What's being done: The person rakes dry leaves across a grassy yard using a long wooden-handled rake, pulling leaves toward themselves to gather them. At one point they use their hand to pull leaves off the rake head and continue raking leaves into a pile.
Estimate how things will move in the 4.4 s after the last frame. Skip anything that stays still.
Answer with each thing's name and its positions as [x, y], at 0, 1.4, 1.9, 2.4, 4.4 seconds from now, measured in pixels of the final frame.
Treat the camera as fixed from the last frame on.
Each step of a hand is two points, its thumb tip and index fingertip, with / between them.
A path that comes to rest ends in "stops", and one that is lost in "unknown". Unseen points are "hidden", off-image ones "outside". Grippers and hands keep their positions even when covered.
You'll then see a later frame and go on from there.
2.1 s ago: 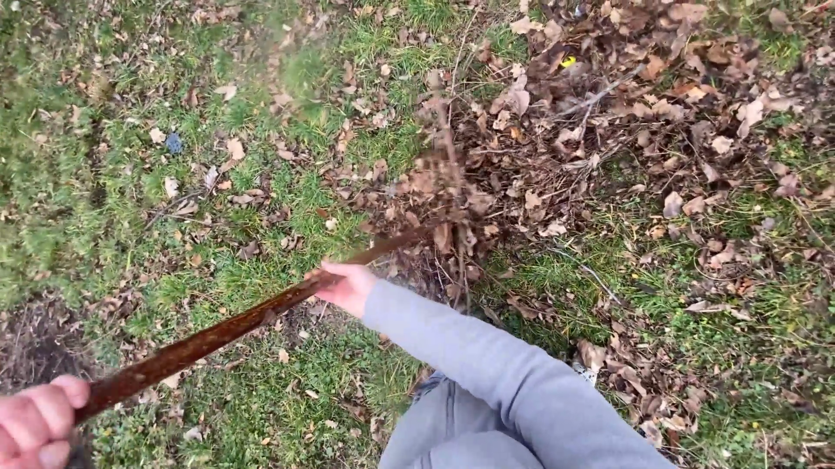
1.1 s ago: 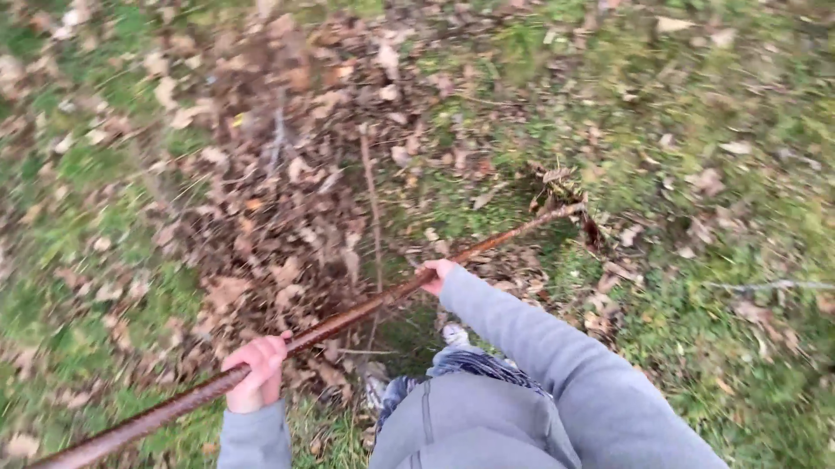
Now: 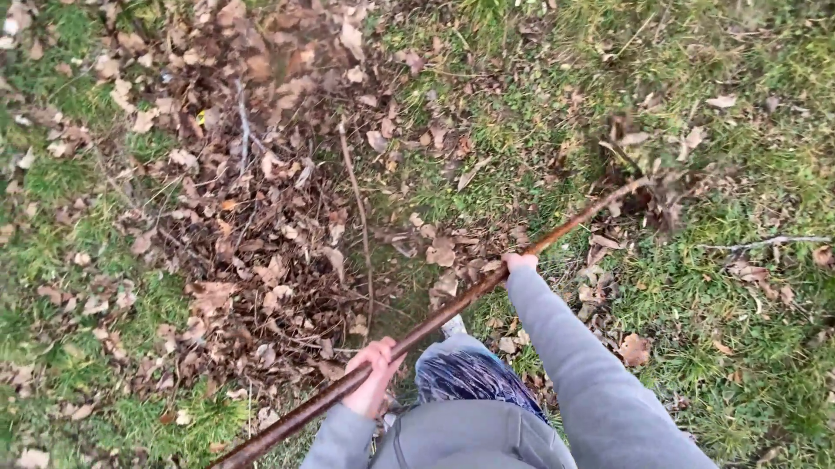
wooden-handled rake: [444, 314] outside [356, 449] [463, 407] [456, 454]
pile of dry leaves: [261, 234] [250, 309] [265, 279] stops
left hand: [387, 360]/[389, 366] outside outside [432, 438]/[423, 443] outside
right hand: [502, 258]/[520, 259] outside [443, 357]/[442, 357] [533, 367]/[534, 371] [520, 380]/[523, 382]

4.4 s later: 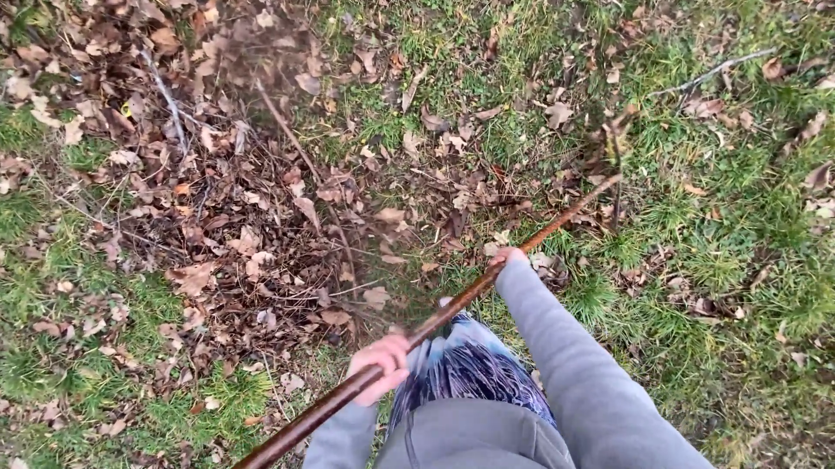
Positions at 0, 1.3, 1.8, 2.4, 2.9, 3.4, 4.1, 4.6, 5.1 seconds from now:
wooden-handled rake: [444, 314] [244, 463] [333, 384] [222, 460] [248, 413] [304, 364] outside outside [232, 451]
pile of dry leaves: [235, 215] [213, 274] [132, 343] [107, 324] [135, 308] [167, 287] outside outside [224, 277]
long brown stick: [318, 180] [318, 180] [318, 180] [265, 172] [251, 173] [250, 168] [3, 391] outside hidden
pale gray branch: [170, 102] [170, 102] [170, 102] [170, 102] [170, 102] [170, 102] [17, 226] [184, 164] [184, 164]
left hand: [404, 373]/[390, 380] outside outside outside outside [233, 425]/[242, 448] outside outside outside
right hand: [499, 251]/[502, 251] [302, 332]/[303, 331] [374, 278]/[379, 283] [285, 323]/[291, 324] [275, 319]/[286, 317] [322, 286]/[324, 284] outside/[153, 456] outside [261, 336]/[268, 328]

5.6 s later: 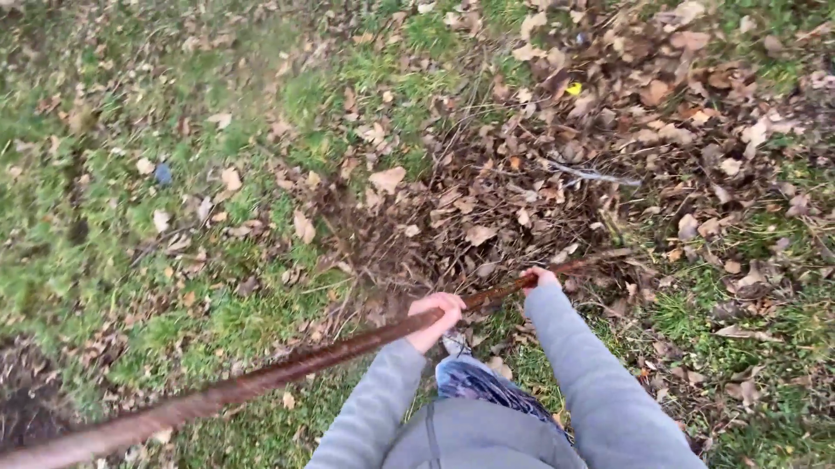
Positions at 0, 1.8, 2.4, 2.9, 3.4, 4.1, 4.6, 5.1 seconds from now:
wooden-handled rake: [476, 301] [40, 348] outside [270, 242] [382, 208] [288, 246] [162, 244] outside
pile of dry leaves: [463, 221] [278, 192] [259, 193] [310, 185] [310, 185] [314, 182] [275, 185] [213, 171]
long brown stick: hidden hidden hidden hidden [203, 174] [203, 174] [203, 174] [173, 171]
pale gray branch: [591, 175] [591, 175] [591, 175] [591, 175] [591, 175] [591, 175] [282, 213] hidden
left hand: [460, 312]/[454, 323] outside outside [183, 266]/[173, 274] [345, 186]/[336, 194] [233, 232]/[218, 238] [57, 236]/[31, 244] outside
right hand: [532, 265]/[529, 271] [158, 279]/[162, 277] [112, 286]/[143, 278] [358, 199]/[363, 200] [437, 193]/[456, 204] [361, 230]/[372, 237] [248, 234]/[259, 235] [103, 208]/[115, 207]

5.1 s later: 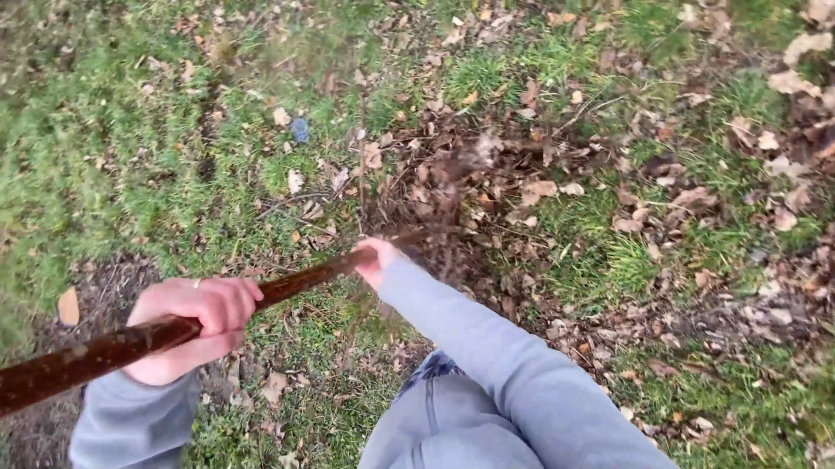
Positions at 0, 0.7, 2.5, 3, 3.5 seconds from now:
wooden-handled rake: [300, 280] [154, 331] [617, 205] [602, 150] [628, 44]
pile of dry leaves: [444, 195] [380, 190] [484, 131] stops
long brown stick: [363, 163] [334, 117] stops
left hand: [237, 344]/[202, 357] outside unknown
right hand: [358, 243]/[366, 240] [224, 275]/[232, 271] [652, 190]/[648, 193] [656, 119]/[663, 128] [673, 26]/[683, 37]

